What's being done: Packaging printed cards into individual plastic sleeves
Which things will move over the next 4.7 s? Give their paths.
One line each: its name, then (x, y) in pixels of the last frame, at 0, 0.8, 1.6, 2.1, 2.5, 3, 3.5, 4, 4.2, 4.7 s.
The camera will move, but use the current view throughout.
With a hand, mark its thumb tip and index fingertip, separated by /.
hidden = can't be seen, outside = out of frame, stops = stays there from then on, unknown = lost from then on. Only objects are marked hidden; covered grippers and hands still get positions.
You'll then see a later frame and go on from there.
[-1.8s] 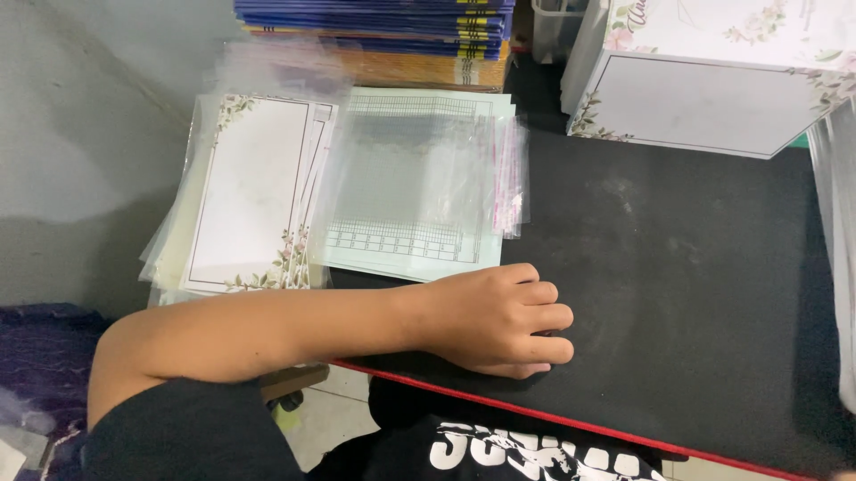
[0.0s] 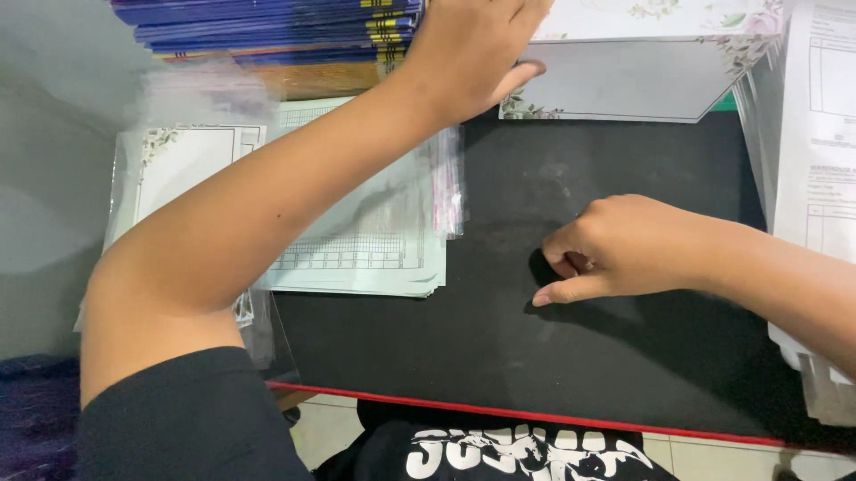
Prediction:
folded white floral card: hidden (600, 140) (572, 215) stops
right hand: (541, 305)/(584, 283) (601, 145)/(636, 79) (560, 215)/(542, 166) (560, 214)/(551, 182) (587, 191)/(605, 170) (565, 215)/(574, 193) (556, 222)/(604, 227) (560, 218)/(604, 221) (581, 177)/(617, 185) (589, 174)/(620, 173)

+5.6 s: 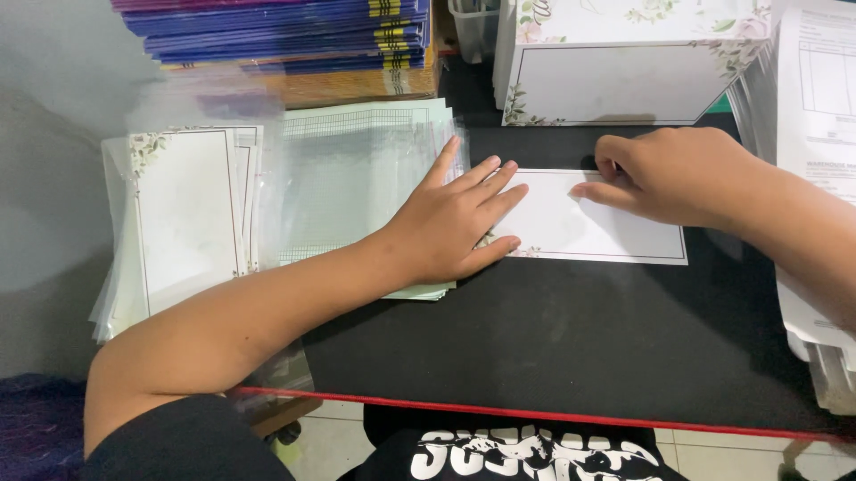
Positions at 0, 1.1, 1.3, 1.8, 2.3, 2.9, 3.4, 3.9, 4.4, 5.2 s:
left hand: (516, 242)/(524, 187) (502, 226)/(527, 212) (501, 226)/(528, 210) (500, 227)/(527, 209) (501, 228)/(527, 211) (508, 229)/(527, 210) (508, 229)/(528, 209) (508, 233)/(526, 209) (512, 237)/(525, 212) (498, 247)/(512, 217)
right hand: (579, 196)/(622, 180) (592, 182)/(615, 180) (589, 186)/(616, 181) (587, 191)/(617, 184) (587, 191)/(617, 185) (586, 190)/(615, 183) (587, 192)/(617, 184) (587, 191)/(616, 184) (585, 191)/(613, 187) (582, 251)/(564, 189)

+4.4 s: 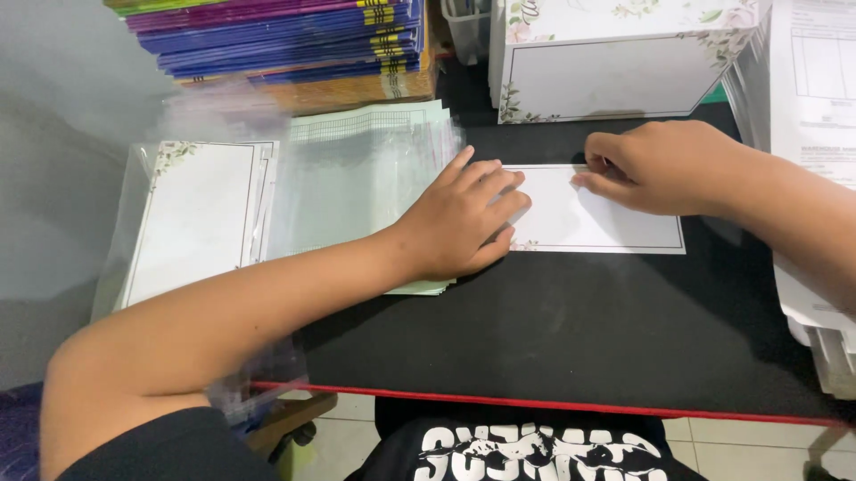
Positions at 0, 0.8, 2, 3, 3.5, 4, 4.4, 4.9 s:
folded white floral card: (578, 208) (577, 208) (546, 241) (576, 206) stops
stack of sleeved floral cards: (197, 223) (205, 215) (225, 229) (226, 209) stops
left hand: (510, 230)/(522, 206) (498, 242)/(511, 212) (135, 190)/(124, 169) (459, 236)/(448, 120) (558, 246)/(552, 162) (540, 270)/(522, 175) (537, 289)/(544, 200) (543, 261)/(541, 174)
right hand: (581, 184)/(609, 179) (581, 243)/(562, 183) (317, 225)/(338, 213) (559, 262)/(540, 175) (597, 259)/(593, 164) (614, 265)/(659, 168) (589, 284)/(593, 185) (567, 260)/(563, 171)

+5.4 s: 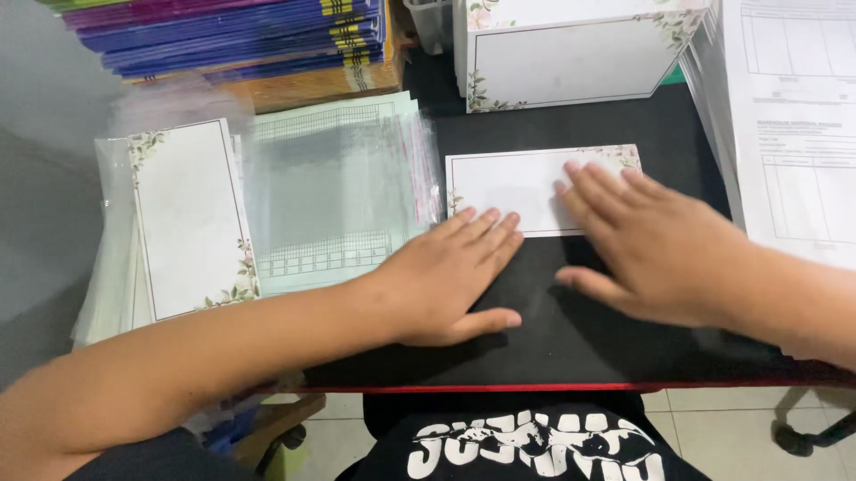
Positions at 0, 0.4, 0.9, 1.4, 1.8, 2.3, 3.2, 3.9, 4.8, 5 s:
left hand: (517, 317)/(515, 227) (493, 314)/(481, 243) (494, 296)/(496, 223) (491, 249)/(491, 174) (471, 219)/(447, 168) (501, 260)/(474, 182) (530, 239)/(540, 173) (514, 322)/(510, 242) (499, 226)/(496, 153) (494, 207)/(495, 131)
right hand: (558, 279)/(561, 185) (599, 298)/(614, 225) (591, 315)/(582, 217) (603, 246)/(592, 161) (609, 240)/(626, 159) (602, 265)/(626, 177) (559, 231)/(544, 161) (593, 295)/(629, 228) (552, 232)/(560, 145) (563, 190)/(564, 146)

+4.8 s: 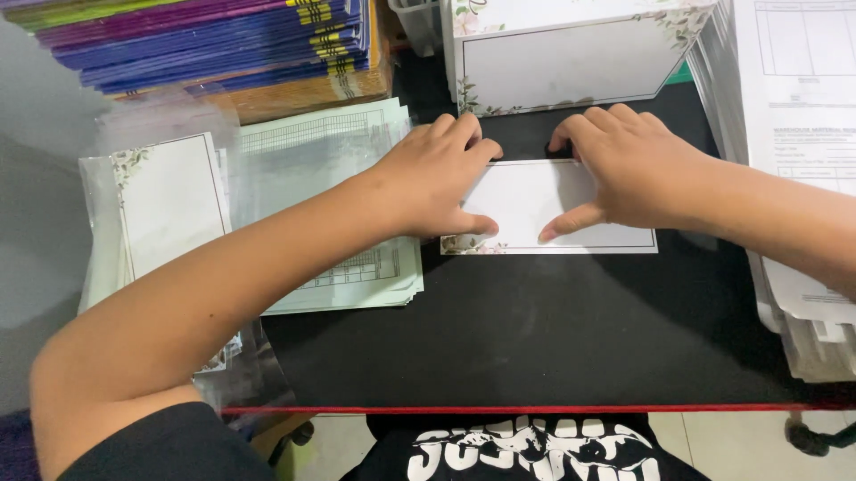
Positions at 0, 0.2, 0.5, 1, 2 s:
folded white floral card: (547, 207) (548, 201) (566, 154) (562, 167) (565, 167)
clear plastic sleeve: (308, 171) (308, 171) (308, 171) (326, 198) (329, 136)
left hand: (495, 237)/(492, 159) (488, 218)/(489, 138) (409, 192)/(395, 108) (365, 209)/(362, 154) (349, 122)/(363, 101)
right hand: (551, 243)/(559, 150) (562, 200)/(563, 152) (608, 124)/(587, 88) (564, 169)/(552, 129) (564, 170)/(556, 134)

